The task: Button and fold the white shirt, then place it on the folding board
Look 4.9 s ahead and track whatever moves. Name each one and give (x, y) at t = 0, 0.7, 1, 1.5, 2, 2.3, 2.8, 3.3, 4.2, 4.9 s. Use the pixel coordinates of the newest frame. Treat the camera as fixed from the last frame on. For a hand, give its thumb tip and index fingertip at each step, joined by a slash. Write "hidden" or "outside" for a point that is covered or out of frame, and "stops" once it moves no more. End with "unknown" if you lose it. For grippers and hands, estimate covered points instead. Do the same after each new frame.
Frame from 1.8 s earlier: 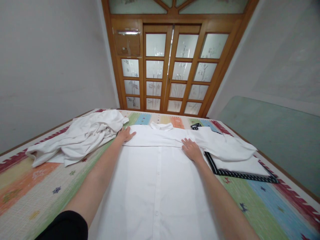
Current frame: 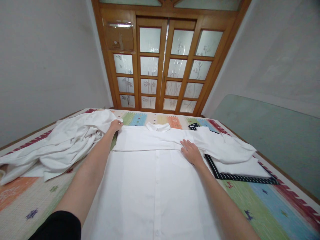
left hand: (121, 125)/(122, 126) (119, 125)/(122, 123) (115, 125)/(119, 123) (113, 152)/(115, 149) (114, 147)/(116, 143) (114, 147)/(114, 145) stops

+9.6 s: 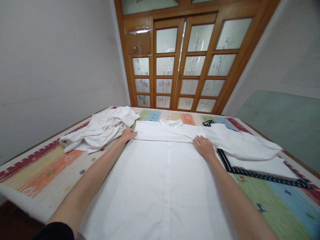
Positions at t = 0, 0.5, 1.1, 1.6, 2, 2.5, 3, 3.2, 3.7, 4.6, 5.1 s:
white button-up shirt: (167, 174) (167, 174) (167, 173) (167, 174) (168, 173) (169, 173) (168, 173) (169, 173) (169, 174) (167, 165) (166, 165)
left hand: (135, 134)/(133, 136) (136, 131)/(133, 135) (147, 137)/(145, 133) (149, 138)/(148, 133) (173, 146)/(176, 142) (174, 146)/(177, 143) (162, 137)/(160, 133) (153, 134)/(149, 130) (151, 134)/(146, 130) (153, 136)/(153, 131) (153, 136)/(152, 130)
right hand: (194, 143)/(193, 140) (195, 141)/(193, 139) (195, 141)/(193, 139) (198, 140)/(196, 138) (199, 141)/(196, 139) (198, 142)/(197, 143) (194, 142)/(193, 137) (194, 142)/(195, 136) (192, 141)/(195, 136) (156, 130)/(157, 127) (150, 127)/(153, 123)

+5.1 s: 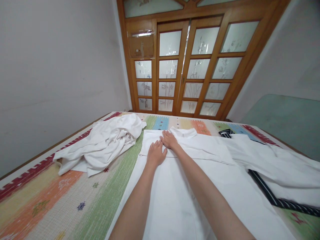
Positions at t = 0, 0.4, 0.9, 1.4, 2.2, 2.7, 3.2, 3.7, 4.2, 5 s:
white button-up shirt: (182, 185) (186, 189) (188, 195) (188, 196) (188, 196) (188, 197) (190, 198) (189, 198) (189, 198) (191, 200)
left hand: (166, 149)/(163, 141) (163, 147)/(162, 141) (163, 147)/(161, 141) (163, 148)/(161, 141) (164, 148)/(160, 141) (164, 148)/(160, 141) (164, 148)/(160, 141) (164, 148)/(160, 141) (164, 148)/(161, 141) (164, 142)/(160, 137)
right hand: (161, 137)/(162, 132) (162, 141)/(165, 135) (177, 152)/(175, 145) (206, 155)/(208, 148) (304, 172)/outside (299, 161)/(296, 157) (242, 140)/(243, 129) (211, 148)/(209, 147) (190, 143)/(192, 139) (178, 155)/(176, 144)

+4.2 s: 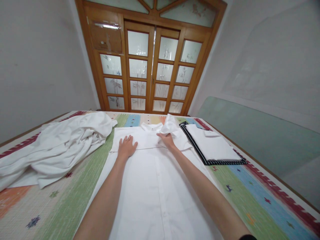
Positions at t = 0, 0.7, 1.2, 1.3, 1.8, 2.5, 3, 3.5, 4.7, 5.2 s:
left hand: (136, 143)/(133, 137) (135, 137)/(132, 133) (128, 138)/(130, 139) unknown
right hand: (157, 134)/(158, 131) (148, 147)/(146, 138) (147, 148)/(142, 149) (149, 145)/(144, 148) (173, 135)/(170, 133) (175, 131)/(175, 131) (178, 131)/(177, 129) (171, 134)/(171, 131) (186, 143)/(184, 143) (189, 142)/(187, 141)

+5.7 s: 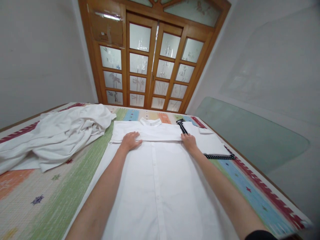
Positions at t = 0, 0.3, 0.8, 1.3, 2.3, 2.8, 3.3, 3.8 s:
right hand: (185, 138)/(182, 138) (187, 144)/(186, 146) (183, 135)/(181, 135) (181, 132)/(179, 129) (181, 132)/(180, 130) (178, 123)/(175, 122) (175, 123)/(175, 124) (165, 130)/(169, 128)

